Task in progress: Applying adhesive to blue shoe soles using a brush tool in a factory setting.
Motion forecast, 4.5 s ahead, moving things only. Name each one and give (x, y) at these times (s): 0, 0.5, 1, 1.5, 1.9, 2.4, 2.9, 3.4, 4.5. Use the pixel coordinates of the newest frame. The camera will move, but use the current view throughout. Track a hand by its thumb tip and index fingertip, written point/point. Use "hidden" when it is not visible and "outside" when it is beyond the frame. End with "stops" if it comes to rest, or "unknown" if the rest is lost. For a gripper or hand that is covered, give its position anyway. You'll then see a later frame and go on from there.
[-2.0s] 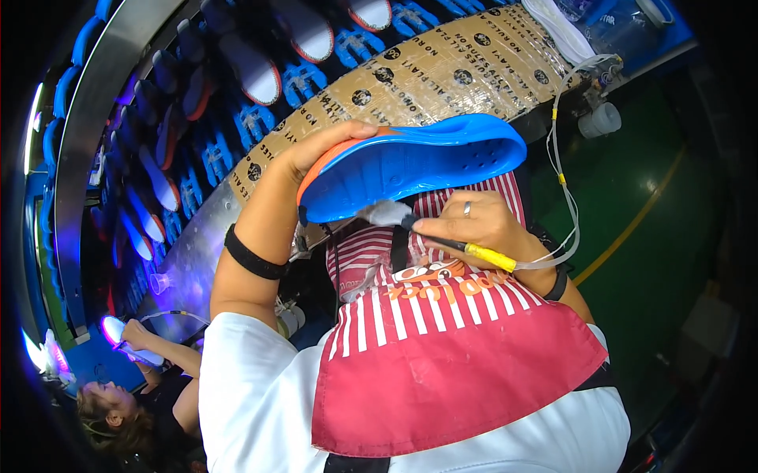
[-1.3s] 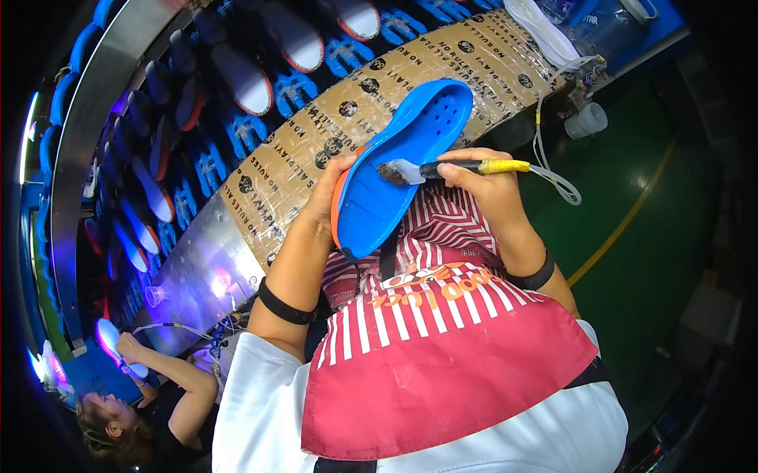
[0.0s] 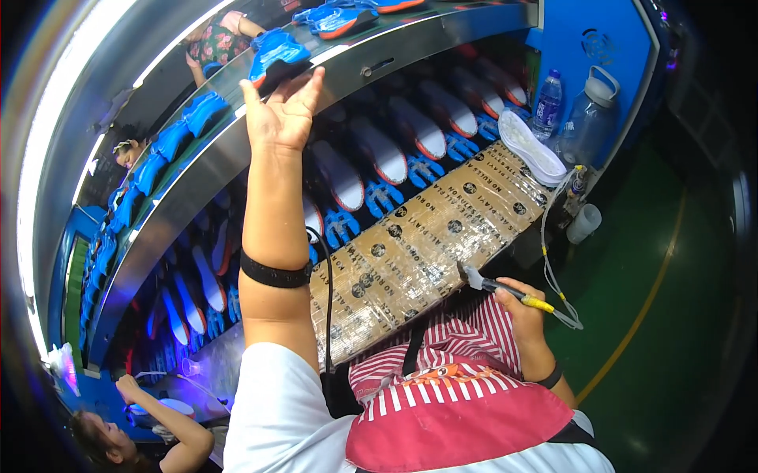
glue brush with yellow-taped handle: (507, 291) (503, 297) (509, 307) (497, 303) (508, 302) (470, 278) (451, 315) (443, 337) (444, 356)
blue shoe sole with orange trim: (205, 111) (205, 111) (205, 111) (221, 135) (304, 196) (418, 277) (405, 269) (385, 264) (440, 278)
left hand: (241, 82)/(297, 71) (297, 58)/(246, 58) (244, 54)/(201, 47) (149, 206)/(157, 181) (280, 207)/(329, 175) (393, 287)/(446, 287) (389, 290)/(420, 278) (367, 300)/(421, 268) (410, 273)/(422, 282)
right hand: (498, 293)/(498, 281) (494, 300)/(494, 290) (499, 311)/(498, 299) (489, 309)/(488, 297) (502, 304)/(500, 292) (454, 279)/(455, 261) (437, 317)/(440, 302) (432, 334)/(431, 318) (436, 362)/(427, 353)

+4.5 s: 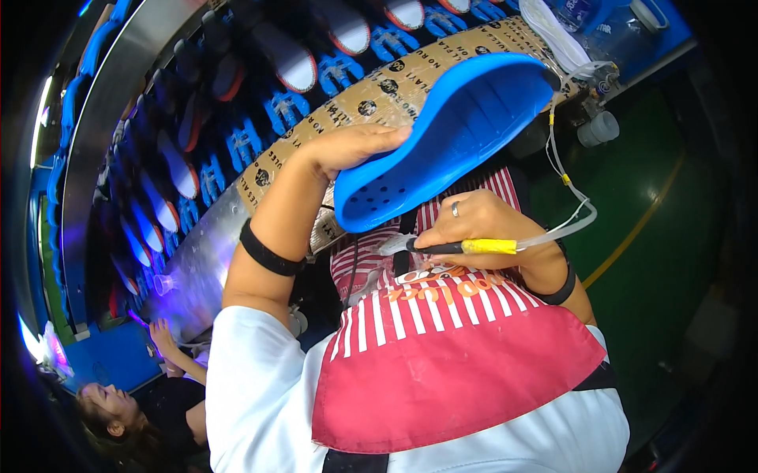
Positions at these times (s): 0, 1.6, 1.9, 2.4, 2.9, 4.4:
glue brush with yellow-taped handle: (448, 247) (474, 193) (480, 184) (449, 155) (396, 188) (428, 216)
blue shoe sole with orange trim: (444, 142) (318, 135) (351, 158) (366, 166) (374, 132) (317, 77)
left hand: (407, 129)/(419, 146) (282, 139)/(323, 109) (295, 177)/(352, 153) (320, 182)/(379, 160) (330, 163)/(376, 134) (261, 135)/(342, 76)
right hand: (436, 254)/(425, 241) (461, 209)/(456, 184) (469, 193)/(463, 172) (428, 160)/(423, 143) (378, 188)/(376, 162) (412, 228)/(404, 198)

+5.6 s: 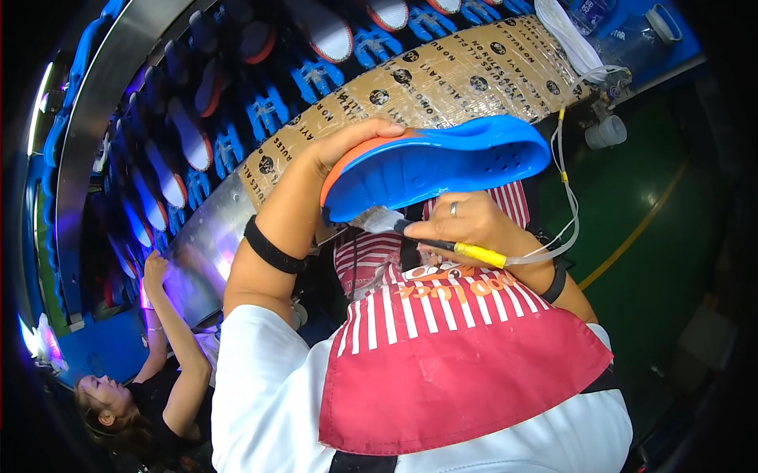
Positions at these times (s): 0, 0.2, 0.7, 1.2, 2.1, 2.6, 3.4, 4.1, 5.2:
glue brush with yellow-taped handle: (436, 241) (437, 234) (434, 240) (479, 169) (517, 164) (519, 177) (516, 180) (512, 182) (513, 195)
blue shoe sole with orange trim: (432, 166) (414, 170) (383, 164) (403, 175) outside hidden hidden hidden hidden
left hand: (396, 122)/(416, 140) (383, 126)/(401, 146) (348, 134)/(373, 141) (363, 155)/(395, 152) (226, 59)/(337, 1) unknown
right hand: (427, 242)/(417, 232) (429, 241)/(419, 231) (419, 242)/(413, 225) (465, 168)/(462, 158) (505, 165)/(505, 149) (508, 178)/(507, 163) (507, 183)/(505, 168) (504, 186)/(503, 171) (504, 196)/(502, 183)

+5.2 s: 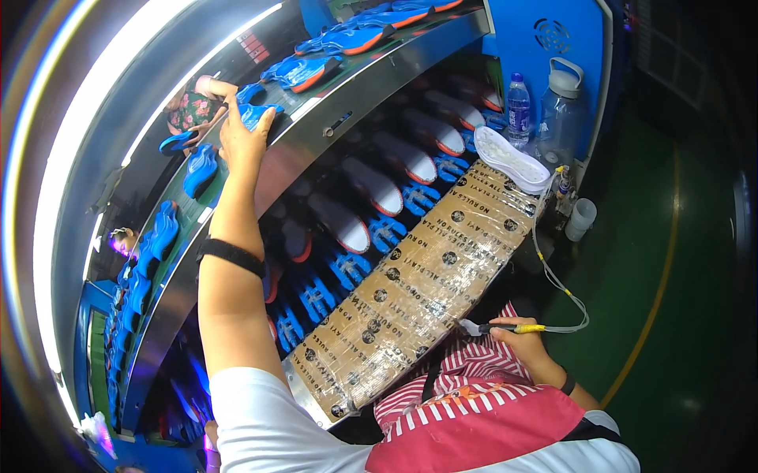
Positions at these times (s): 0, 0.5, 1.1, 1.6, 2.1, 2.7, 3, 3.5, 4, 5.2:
glue brush with yellow-taped handle: (501, 328) (503, 329) (497, 332) (499, 328) (487, 314) (455, 344) (446, 365) (448, 353) (448, 372) (449, 373)
blue shoe sole with orange trim: (200, 169) (207, 156) (206, 178) (216, 222) (398, 293) (415, 305) (402, 304) (383, 303) (374, 292) (423, 346)
left hand: (276, 108)/(236, 92) (203, 172)/(193, 169) (209, 190)/(194, 189) (210, 246)/(237, 197) (385, 316)/(420, 298) (406, 338)/(437, 316) (395, 332)/(430, 308) (377, 325)/(416, 298) (362, 325)/(407, 296) (409, 333)/(415, 342)
right hand: (493, 331)/(491, 322) (494, 334)/(491, 324) (490, 336)/(487, 327) (492, 333)/(489, 322) (480, 321)/(472, 308) (441, 347)/(435, 334) (434, 361)/(429, 348) (435, 362)/(431, 350) (442, 383)/(432, 371) (442, 384)/(432, 376)

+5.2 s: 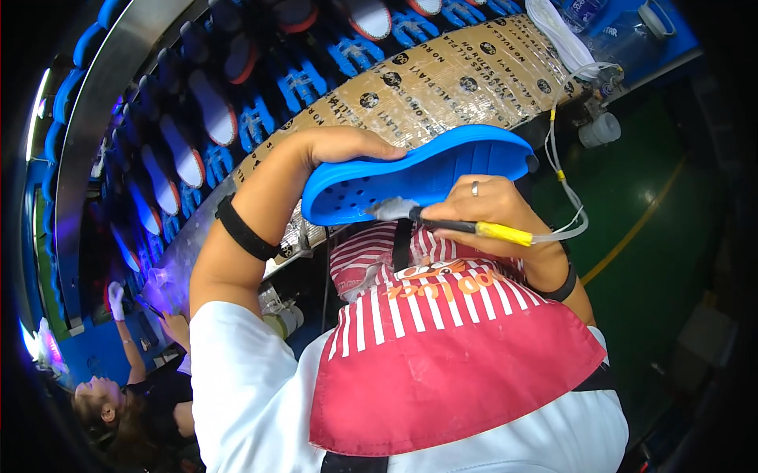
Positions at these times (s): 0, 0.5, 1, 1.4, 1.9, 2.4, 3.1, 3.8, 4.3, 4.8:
glue brush with yellow-taped handle: (456, 225) (462, 221) (488, 178) (481, 152) (410, 173) (425, 180) (453, 202) (446, 215) (445, 247) (437, 234)
blue shoe sole with orange trim: (417, 177) (384, 142) (360, 139) (387, 136) (388, 111) (366, 94) (336, 67) (406, 88) (443, 151) (411, 164)
left hand: (406, 151)/(403, 170) (364, 133)/(380, 149) (309, 152)/(364, 128) (336, 156)/(398, 138) (342, 153)/(391, 127) (318, 139)/(387, 106) (288, 124)/(362, 75) (310, 106)/(369, 86) (378, 111)/(410, 121) (369, 124)/(388, 143)
right hand: (442, 238)/(432, 222) (452, 229)/(445, 209) (479, 190)/(474, 167) (460, 157)/(457, 140) (397, 168)/(396, 149) (402, 190)/(398, 168) (434, 220)/(426, 188) (434, 235)/(424, 209) (435, 255)/(423, 240) (429, 237)/(420, 226)

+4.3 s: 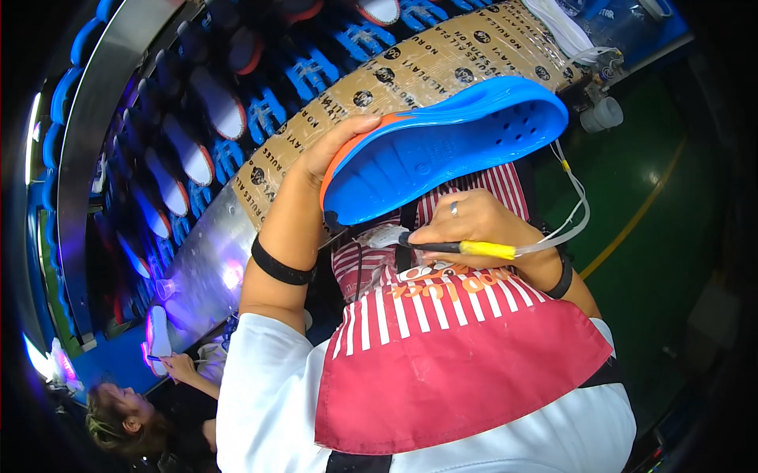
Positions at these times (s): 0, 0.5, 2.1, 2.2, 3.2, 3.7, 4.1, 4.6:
glue brush with yellow-taped handle: (441, 246) (433, 232) (515, 159) (513, 158) (510, 180) (506, 181) (513, 183) (531, 150)
blue shoe sole with orange trim: (438, 148) (406, 162) outside hidden hidden hidden hidden hidden
blue shoe sole with orange trim: hidden hidden hidden hidden hidden hidden outside (391, 100)
left hand: (369, 112)/(404, 119) (361, 125)/(384, 141) outside outside unknown
right hand: (431, 253)/(418, 240) (426, 235)/(415, 225) (504, 162)/(503, 145) (503, 163)/(502, 146) (498, 182)/(497, 166) (495, 184)/(493, 169) (504, 185)/(500, 169) (522, 154)/(515, 130)

